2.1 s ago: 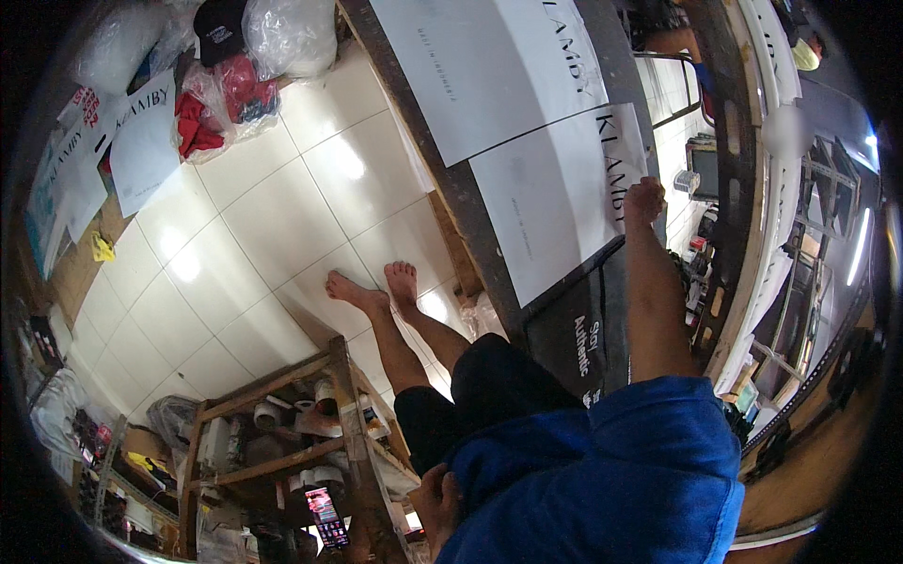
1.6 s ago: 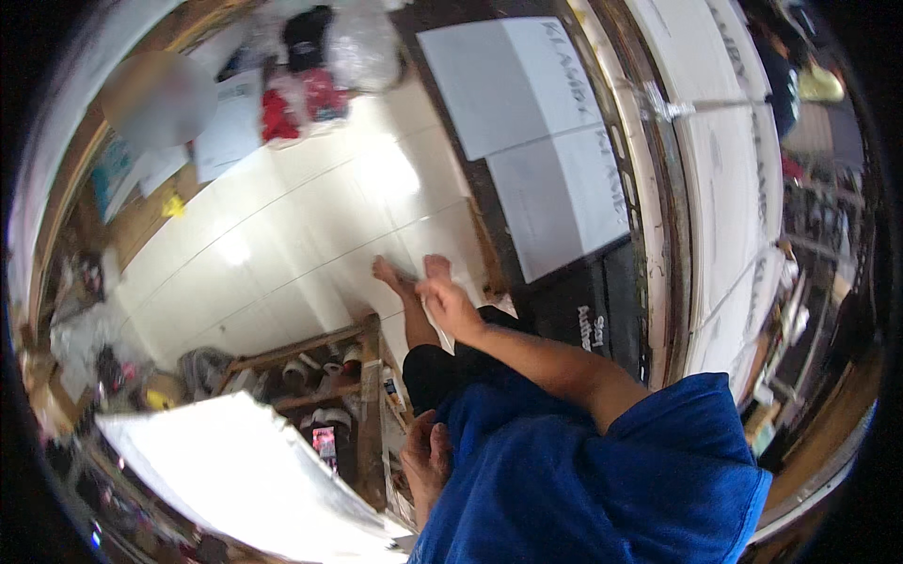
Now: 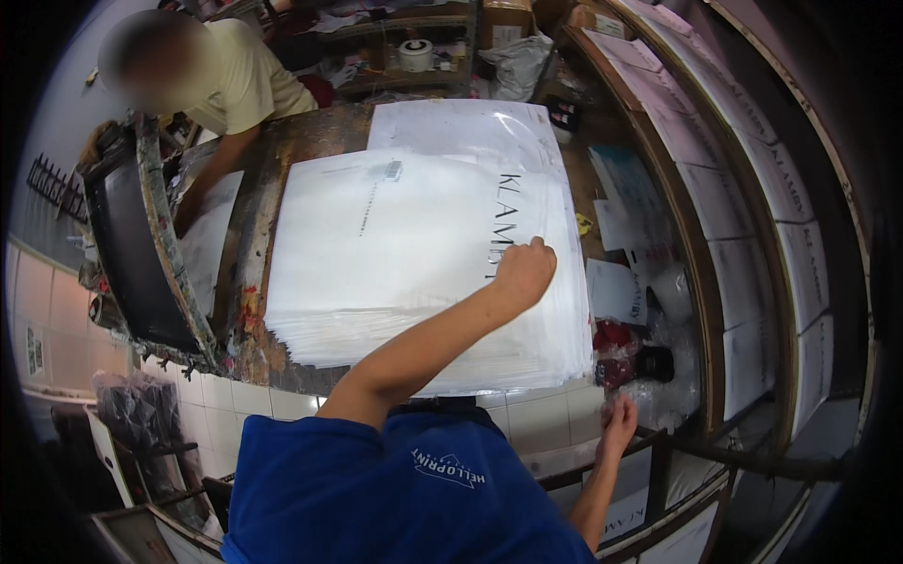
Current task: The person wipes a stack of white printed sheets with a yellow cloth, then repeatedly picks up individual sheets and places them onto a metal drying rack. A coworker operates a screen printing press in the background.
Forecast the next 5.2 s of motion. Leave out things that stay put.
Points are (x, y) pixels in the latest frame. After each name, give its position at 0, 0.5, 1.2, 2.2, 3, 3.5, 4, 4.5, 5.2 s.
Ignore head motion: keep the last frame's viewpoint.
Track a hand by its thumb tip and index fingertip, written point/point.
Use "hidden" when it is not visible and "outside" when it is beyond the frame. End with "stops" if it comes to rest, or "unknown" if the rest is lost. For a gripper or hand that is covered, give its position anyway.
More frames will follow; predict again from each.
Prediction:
white KLAMBY printed sheet: (430, 226) (529, 268) (696, 370) hidden hidden hidden hidden hidden hidden
white KLAMBY printed sheet: hidden hidden hidden hidden hidden hidden (181, 229) (327, 203) (398, 213)
left hand: (535, 270)/(535, 262) (588, 375)/(609, 362) (641, 424)/(652, 409) (667, 421)/(672, 415) (639, 421)/(647, 413) (570, 400)/(572, 389) (392, 338)/(389, 328) (407, 262)/(399, 247) (501, 253)/(500, 251)
right hand: (619, 401)/(618, 396) (614, 339)/(609, 335) (781, 413)/(778, 401) unknown

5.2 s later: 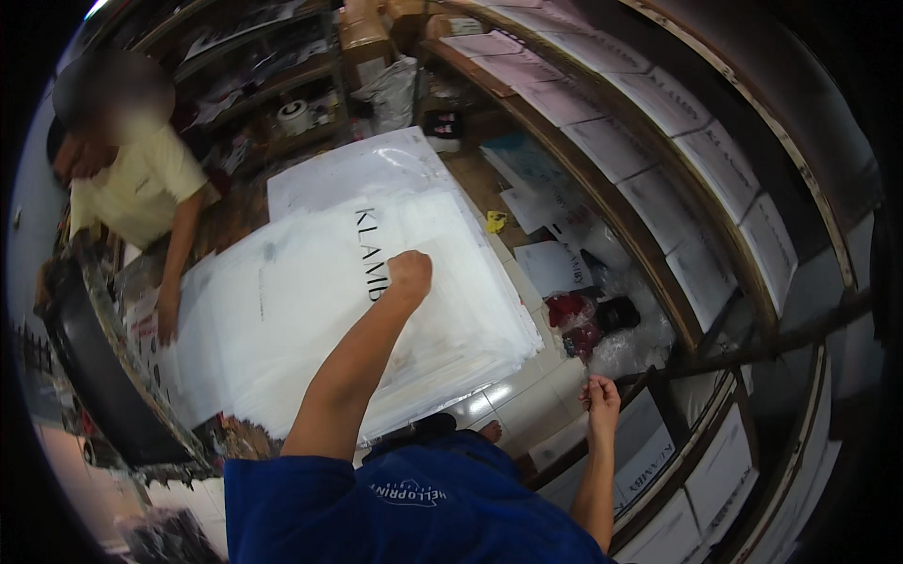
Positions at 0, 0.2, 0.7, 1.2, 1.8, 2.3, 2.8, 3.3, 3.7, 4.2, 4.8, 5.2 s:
white KLAMBY printed sheet: (313, 275) (354, 248) (616, 350) (777, 513) (737, 554) (735, 553) (758, 557) stops
white KLAMBY printed sheet: hidden hidden hidden hidden hidden hidden hidden hidden (119, 362) (119, 362) (119, 362) (255, 311)
left hand: (417, 274)/(416, 273) (442, 259)/(443, 254) (600, 389)/(623, 367) (568, 420)/(577, 411) (551, 465)/(554, 453) (553, 463)/(556, 449) (540, 474)/(548, 460) (433, 461)/(431, 449) (355, 437)/(355, 428) (367, 424)/(366, 411) (309, 394)/(304, 382) (343, 289)/(335, 282)
right hand: (594, 380)/(590, 378) (567, 356)/(565, 340) (643, 350)/(629, 346) unknown

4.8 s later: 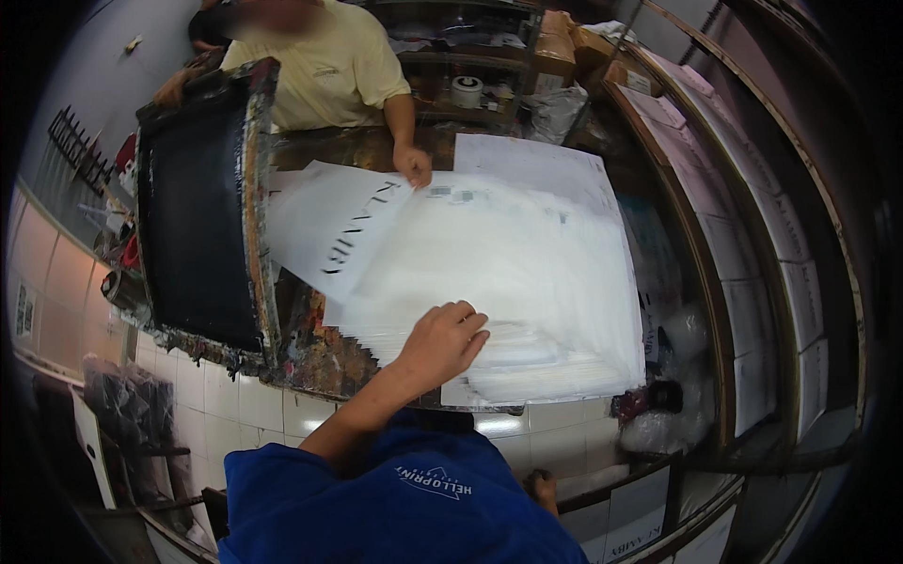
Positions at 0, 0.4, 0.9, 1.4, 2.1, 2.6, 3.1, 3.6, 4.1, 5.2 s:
white KLAMBY printed sheet: (332, 226) (463, 236) (476, 232) (472, 235) (480, 246) (690, 385) hidden hidden outside hidden
left hand: (483, 336)/(483, 323) (548, 261)/(541, 252) (579, 280)/(575, 272) (572, 268)/(569, 263) (573, 250)/(575, 245) (689, 391)/(698, 385) (695, 529)/(710, 516) (559, 547)/(570, 541) (546, 544)/(556, 537) (511, 514)/(521, 503)
right hand: (535, 472)/(534, 469) (531, 487)/(530, 485) (517, 508)/(513, 509) (534, 494)/(531, 495) (562, 471)/(557, 472) (715, 378)/(704, 380) unknown

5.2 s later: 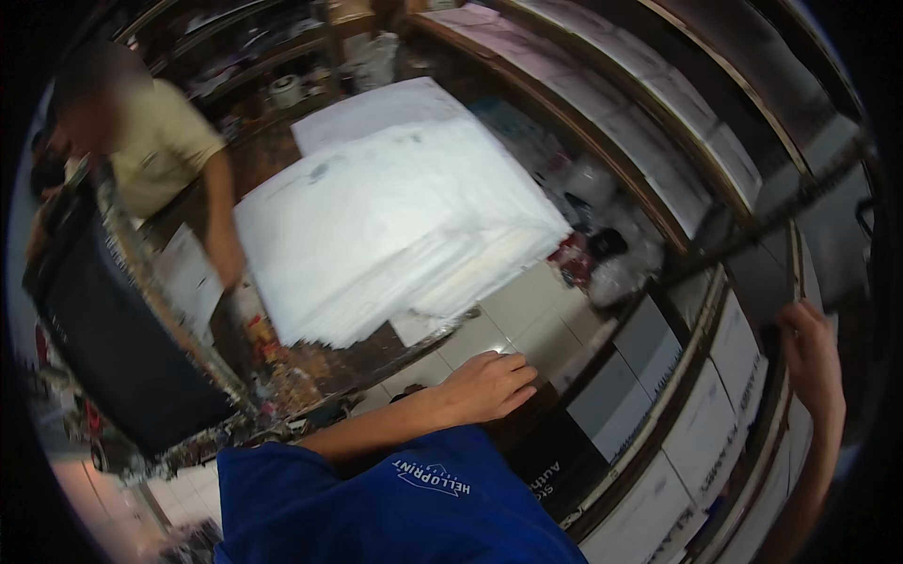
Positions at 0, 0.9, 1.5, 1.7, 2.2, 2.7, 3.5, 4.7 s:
white KLAMBY printed sheet: (188, 275) (358, 193) (373, 199) (388, 187) (624, 233) (744, 548) outside hidden
left hand: (529, 393)/(530, 380) (467, 175)/(460, 169) (453, 173)/(454, 174) (466, 165)/(467, 164) (604, 211)/(625, 217) (671, 451)/(693, 464) (486, 498)/(503, 496) (462, 443)/(477, 437)
right hand: (795, 336)/(789, 324) (564, 384)/(560, 379) (551, 415)/(549, 411) (558, 390)/(553, 389) (656, 196)/(643, 187) (764, 471)/(766, 454) unknown

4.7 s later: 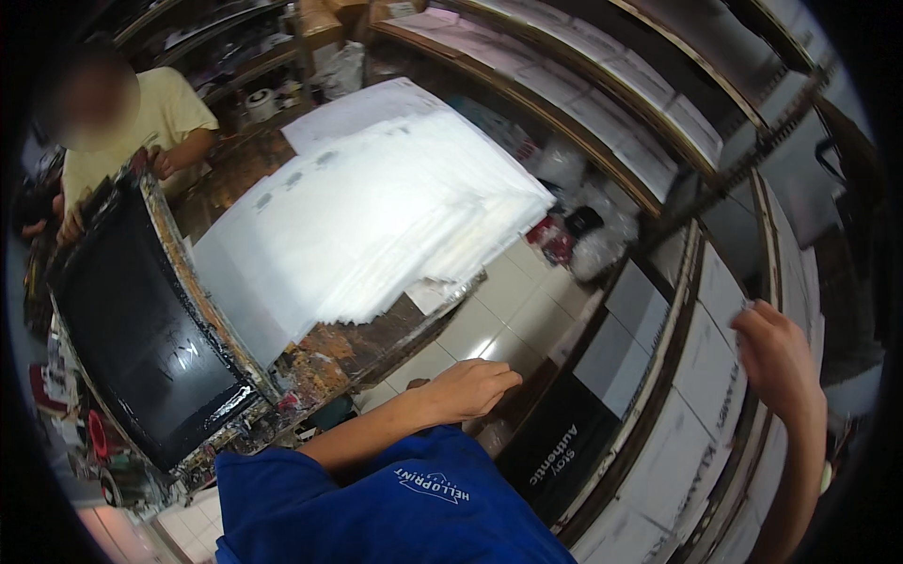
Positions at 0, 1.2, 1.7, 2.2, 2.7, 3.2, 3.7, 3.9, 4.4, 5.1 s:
white KLAMBY printed sheet: hidden hidden (187, 245) (187, 245) (329, 201) (314, 208) (519, 145) (628, 204) (677, 533) outside
left hand: (502, 389)/(515, 382) (428, 234)/(429, 225) (429, 240)/(426, 231) (441, 237)/(436, 226) (393, 161)/(383, 159) (414, 181)/(411, 182) (536, 165)/(546, 155) (609, 228)/(623, 219) (667, 506)/(684, 449) (565, 531)/(578, 521)
right hand: (751, 340)/(745, 331) (523, 404)/(523, 405) (522, 390)/(523, 395) (528, 391)/(527, 393) (522, 401)/(522, 399) (514, 415)/(512, 419) (596, 218)/(609, 194) (638, 205)/(622, 222) (763, 506)/(756, 487) unknown

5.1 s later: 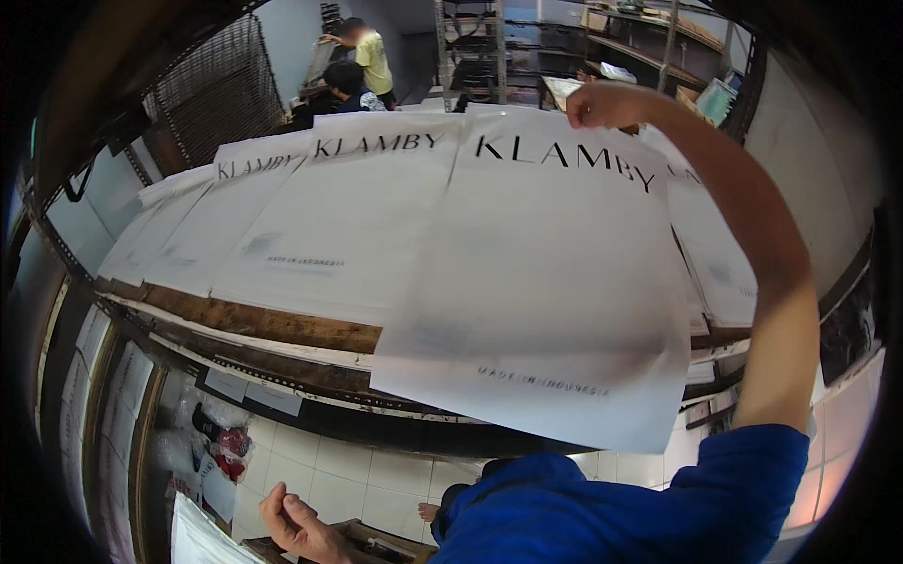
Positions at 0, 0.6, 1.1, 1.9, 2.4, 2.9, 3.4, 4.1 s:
white KLAMBY printed sheet: (543, 275) (546, 229) (575, 222) hidden hidden hidden hidden hidden
left hand: (287, 496)/(280, 484) (368, 513)/(358, 509) (367, 508)/(354, 504) (329, 563)/outside outside outside outside outside
right hand: (587, 123)/(581, 127) (559, 108)/(553, 112) (547, 97)/(549, 98) (166, 537)/(166, 547) (399, 447)/(406, 445) (365, 461)/(367, 460) (390, 452)/(396, 449) (329, 487)/(333, 487)

